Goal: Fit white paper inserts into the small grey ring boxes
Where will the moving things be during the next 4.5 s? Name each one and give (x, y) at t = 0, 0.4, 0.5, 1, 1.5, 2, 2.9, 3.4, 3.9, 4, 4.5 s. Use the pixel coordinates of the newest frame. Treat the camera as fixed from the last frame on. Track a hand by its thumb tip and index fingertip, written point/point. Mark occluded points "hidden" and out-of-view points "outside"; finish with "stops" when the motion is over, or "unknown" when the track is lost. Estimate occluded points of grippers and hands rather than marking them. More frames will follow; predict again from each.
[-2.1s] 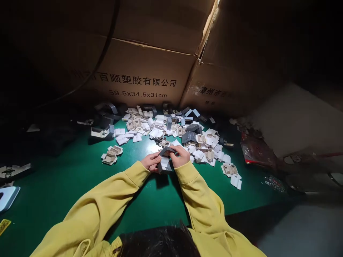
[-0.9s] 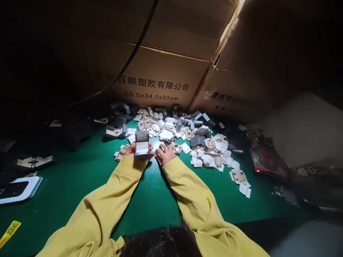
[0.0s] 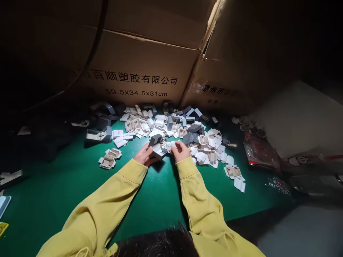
small grey ring box: (157, 146) (142, 144) (141, 146) (138, 144) (139, 145) (140, 145) (143, 146) stops
white paper insert: (169, 146) (162, 147) (161, 148) (159, 139) (158, 144) (157, 147) (159, 146) (158, 147) (160, 146) (160, 146) (163, 146)
left hand: (153, 146)/(156, 142) (137, 142)/(147, 140) (137, 143)/(145, 141) (134, 143)/(141, 140) (137, 142)/(144, 140) (137, 143)/(144, 140) (140, 144)/(147, 140) (140, 143)/(147, 138) (141, 144)/(150, 140) stops
right hand: (171, 146)/(171, 144) (162, 150)/(159, 149) (164, 149)/(160, 148) (159, 140)/(161, 131) (161, 150)/(162, 144) (155, 156)/(159, 149) (159, 152)/(161, 145) (157, 154)/(159, 145) (157, 154)/(158, 144) (156, 154)/(158, 144) (164, 152)/(163, 143)

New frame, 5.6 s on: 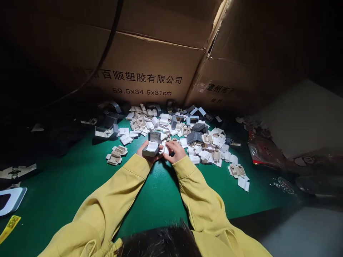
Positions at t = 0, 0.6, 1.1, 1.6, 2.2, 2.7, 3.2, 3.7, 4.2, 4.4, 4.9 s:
small grey ring box: (153, 145) (160, 144) (160, 143) (159, 143) (157, 142) (160, 142) (162, 143) (164, 144) stops
white paper insert: (164, 148) (168, 140) (167, 142) (165, 143) (162, 141) (166, 142) (167, 145) (168, 148) hidden hidden hidden
left hand: (149, 141)/(158, 140) (158, 144)/(158, 136) (160, 145)/(158, 137) (156, 142)/(156, 138) (154, 140)/(155, 137) (158, 143)/(157, 136) (162, 145)/(160, 138) stops
right hand: (164, 153)/(162, 143) (167, 147)/(168, 138) (164, 151)/(165, 144) (163, 154)/(162, 146) (161, 152)/(158, 148) (165, 147)/(166, 143) (163, 148)/(167, 145) (165, 151)/(163, 147) (163, 152)/(160, 148) (162, 150)/(161, 149) (164, 149)/(162, 148)

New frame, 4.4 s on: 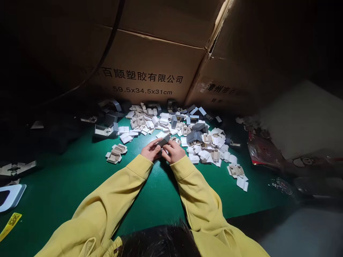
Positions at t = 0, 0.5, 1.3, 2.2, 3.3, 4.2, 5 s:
small grey ring box: (163, 143) (164, 144) (162, 144) (157, 141) (162, 144) (162, 145) (157, 142)
left hand: (162, 145)/(162, 139) (163, 145)/(162, 139) (162, 146)/(161, 139) (155, 140)/(154, 135) (157, 143)/(159, 136) (157, 142)/(160, 137) (151, 140)/(157, 135)

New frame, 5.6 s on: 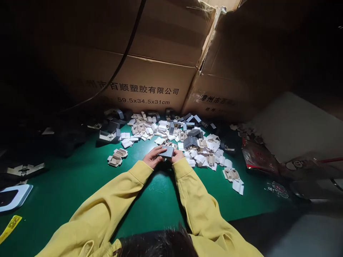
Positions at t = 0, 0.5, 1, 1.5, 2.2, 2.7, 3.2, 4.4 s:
small grey ring box: (167, 152) (167, 152) (173, 148) (192, 136) (76, 144) (78, 151) stops
small grey ring box: (109, 134) (109, 134) (109, 134) (109, 134) (109, 134) (110, 134) (112, 137) (124, 161)
left hand: (163, 156)/(165, 149) (163, 156)/(166, 150) (173, 152)/(173, 147) (190, 141)/(193, 136) (87, 141)/(80, 135) (113, 142)/(111, 133) (112, 136)/(101, 128) (122, 145)/(133, 146)

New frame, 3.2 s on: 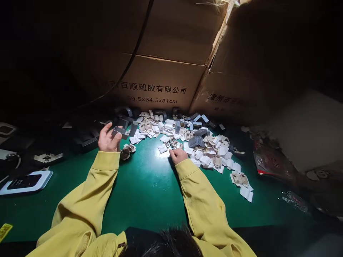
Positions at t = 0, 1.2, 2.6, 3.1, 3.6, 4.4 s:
small grey ring box: (121, 133) (130, 156) (158, 156) (163, 153) (161, 147) (164, 155)
white paper insert: hidden hidden hidden (171, 149) (170, 150) (164, 154)
left hand: (120, 132)/(111, 123) (129, 140)/(140, 142) (155, 144)/(161, 144) (158, 143)/(163, 139) (165, 153)/(164, 144) (158, 142)/(166, 148)
right hand: (170, 150)/(171, 158) (149, 148)/(151, 149) unknown

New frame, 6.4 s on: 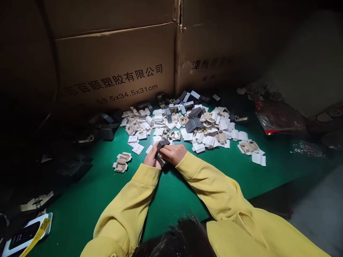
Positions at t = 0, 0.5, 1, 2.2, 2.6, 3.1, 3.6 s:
small grey ring box: (162, 152) (162, 152) (164, 153) (144, 151) (151, 149) (157, 153) (159, 155)
white paper insert: (161, 151) (161, 152) hidden (161, 145) (163, 142) (158, 147) (160, 149)
right hand: (157, 153)/(162, 154) (160, 154)/(159, 153) (160, 153)/(163, 154) (160, 148)/(162, 140) (166, 142)/(164, 139) (163, 147)/(159, 146) (162, 148)/(158, 147)

